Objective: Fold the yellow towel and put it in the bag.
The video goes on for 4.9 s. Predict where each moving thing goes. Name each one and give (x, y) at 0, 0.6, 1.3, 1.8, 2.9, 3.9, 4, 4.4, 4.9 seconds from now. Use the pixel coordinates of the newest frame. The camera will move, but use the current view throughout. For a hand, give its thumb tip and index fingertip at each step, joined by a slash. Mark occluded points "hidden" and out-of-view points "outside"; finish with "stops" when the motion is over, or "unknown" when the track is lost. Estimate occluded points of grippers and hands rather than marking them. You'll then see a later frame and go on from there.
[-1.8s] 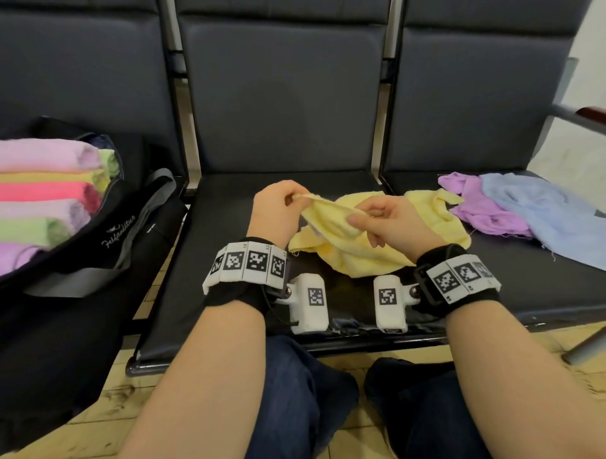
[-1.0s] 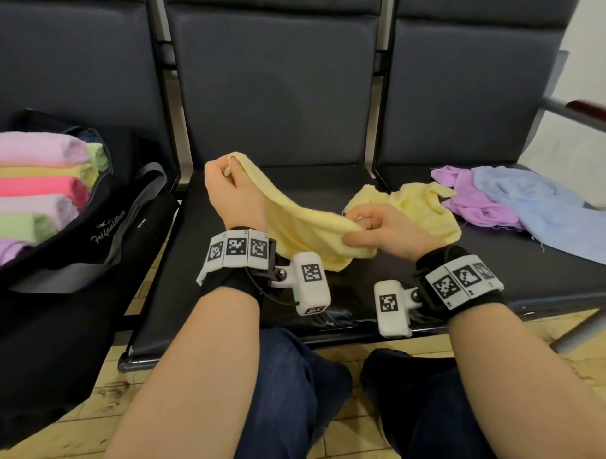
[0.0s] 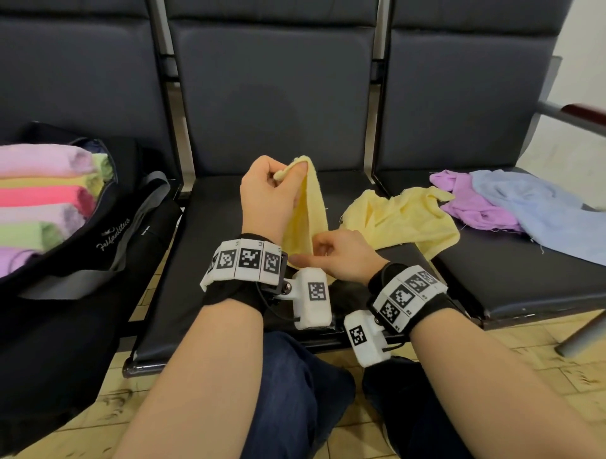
yellow towel: (365, 216) (334, 229) (345, 237) (321, 223) (316, 213) (344, 244) (342, 240) (332, 234) (339, 246)
left hand: (300, 159)/(287, 179) (226, 174)/(227, 178) (323, 196)/(324, 202) (265, 153)/(273, 152) (223, 158)/(234, 159) (323, 198)/(320, 202) (316, 189)/(313, 191) (291, 189)/(277, 169) (322, 192)/(320, 201)
right hand: (292, 257)/(319, 264) (359, 226)/(359, 226) (348, 206)/(368, 208) (336, 196)/(340, 208) (406, 200)/(408, 200) (346, 207)/(349, 210) (361, 200)/(361, 205) (372, 192)/(371, 195) (355, 205)/(351, 201)

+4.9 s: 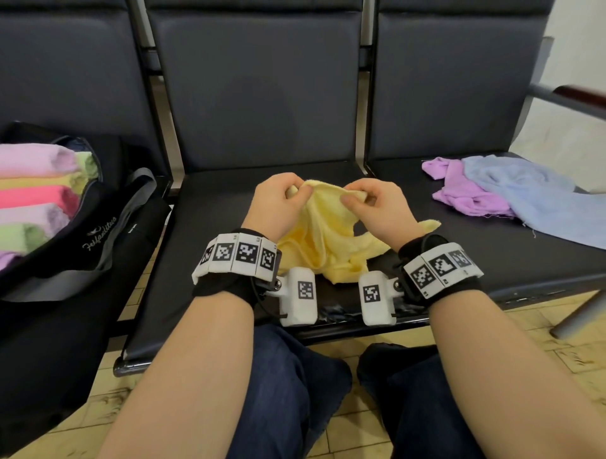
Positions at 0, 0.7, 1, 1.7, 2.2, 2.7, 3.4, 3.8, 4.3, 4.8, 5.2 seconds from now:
yellow towel: (329, 237) (337, 243) (336, 244) (334, 242) (331, 242) (330, 243) (325, 240) (330, 234) (312, 219) (316, 224) (316, 224)
left hand: (309, 183)/(307, 192) (286, 171)/(286, 178) (309, 174)/(308, 178) (326, 186)/(335, 182) (329, 196)/(331, 189) (325, 195)/(329, 189) (318, 183)/(321, 178) (308, 170)/(313, 167) (218, 153)/(222, 150) (225, 157)/(227, 156) (215, 168)/(219, 169)
right hand: (343, 195)/(339, 191) (340, 195)/(340, 184) (337, 191)/(330, 190) (333, 191)/(342, 190) (334, 196)/(324, 195) (330, 211)/(333, 209) (339, 194)/(327, 193) (377, 184)/(365, 180) (438, 205)/(433, 217) (426, 208)/(420, 194) (433, 209)/(415, 202)

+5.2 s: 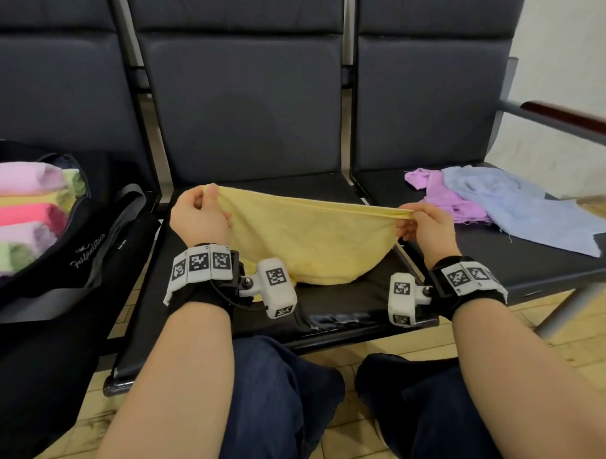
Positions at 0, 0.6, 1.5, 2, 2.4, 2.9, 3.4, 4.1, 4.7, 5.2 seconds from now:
yellow towel: (305, 235) (307, 233) (371, 184) (380, 216) (366, 190) (372, 200) (367, 227) (349, 173) (365, 135) (340, 232)
left hand: (206, 183)/(209, 184) (206, 177)/(207, 180) outside (318, 18)/(307, 42) (397, 44)/(375, 63) (392, 63)/(392, 67) (393, 99)/(385, 77) outside outside outside
right hand: (415, 218)/(399, 212) (409, 206)/(410, 210) outside/(593, 20) (479, 66)/(467, 77) (396, 71)/(381, 89) (398, 78)/(387, 88) (441, 49)/(384, 96) (416, 134)/(414, 132) outside outside

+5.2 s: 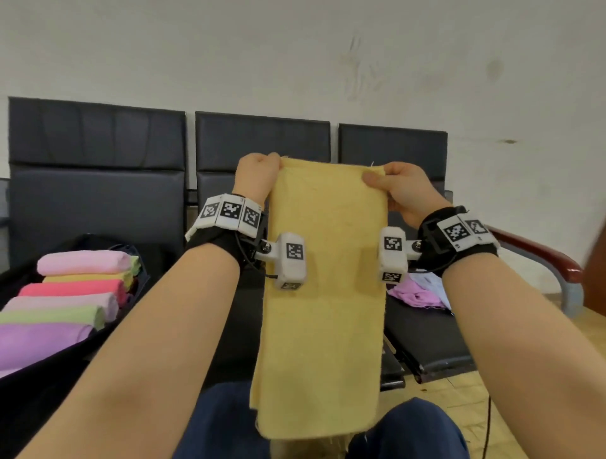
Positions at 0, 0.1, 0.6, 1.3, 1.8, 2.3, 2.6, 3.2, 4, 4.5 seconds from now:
yellow towel: (325, 298) (318, 304) (286, 256) (274, 312) (275, 315) (275, 315) (275, 314) (277, 325) (276, 323) (282, 335)
left hand: (274, 161)/(274, 170) (272, 182)/(276, 183) (253, 251)/(255, 243) (254, 354)/(253, 344) (253, 348)/(255, 348) (262, 357)/(254, 359) (255, 350)/(252, 354) (258, 345)/(257, 347) (256, 351)/(258, 347) (256, 344)/(259, 348)
right hand: (363, 175)/(370, 178) (347, 195)/(352, 197) (315, 258)/(319, 251) (308, 347)/(309, 343) (313, 340)/(314, 337) (311, 352)/(317, 355) (317, 343)/(308, 343) (317, 339)/(313, 336) (315, 340)/(305, 336) (310, 335)/(312, 329)

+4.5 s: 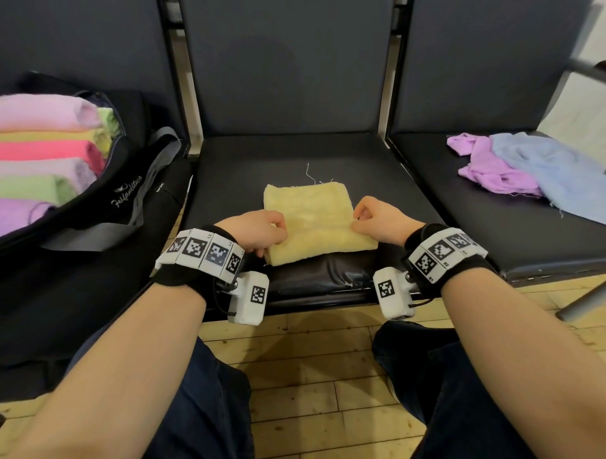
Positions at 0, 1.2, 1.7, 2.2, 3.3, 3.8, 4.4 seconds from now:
yellow towel: (314, 223) (322, 235) (324, 233) (321, 230) (320, 232) (326, 212) (293, 161)
left hand: (280, 235)/(284, 239) (286, 225)/(289, 229) (305, 229)/(294, 229) (288, 238)/(287, 203) (283, 253)/(287, 224) (291, 237)/(283, 217) (235, 160)/(236, 143)
right hand: (353, 225)/(355, 218) (359, 217)/(351, 227) (358, 231)/(347, 226) (358, 234)/(354, 219) (355, 244)/(347, 214) (368, 214)/(371, 184) (350, 149)/(354, 138)

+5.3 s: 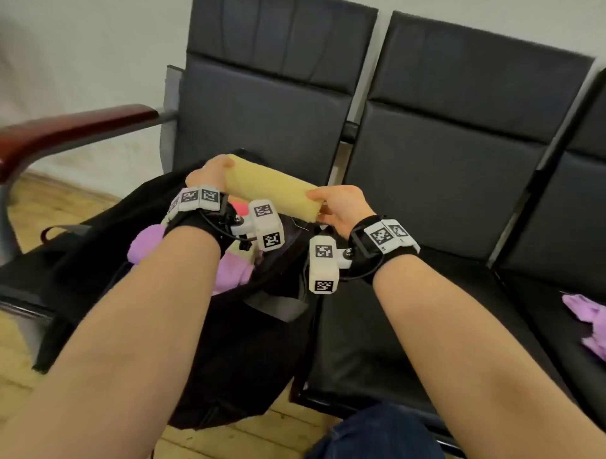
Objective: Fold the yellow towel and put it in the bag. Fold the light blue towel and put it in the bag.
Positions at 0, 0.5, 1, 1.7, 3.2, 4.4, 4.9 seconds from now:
yellow towel: (272, 187) (237, 190) (229, 195) (191, 182) hidden (281, 229) (281, 229)
light blue towel: hidden hidden hidden hidden outside outside (488, 343)
left hand: (234, 162)/(218, 173) (203, 170)/(192, 178) (195, 177)/(192, 177) (276, 174)/(275, 173) outside outside (501, 279)/(503, 290)
right hand: (304, 198)/(310, 195) (262, 202)/(271, 197) (255, 203)/(264, 200) (311, 201)/(318, 197) outside outside (545, 291)/(529, 278)

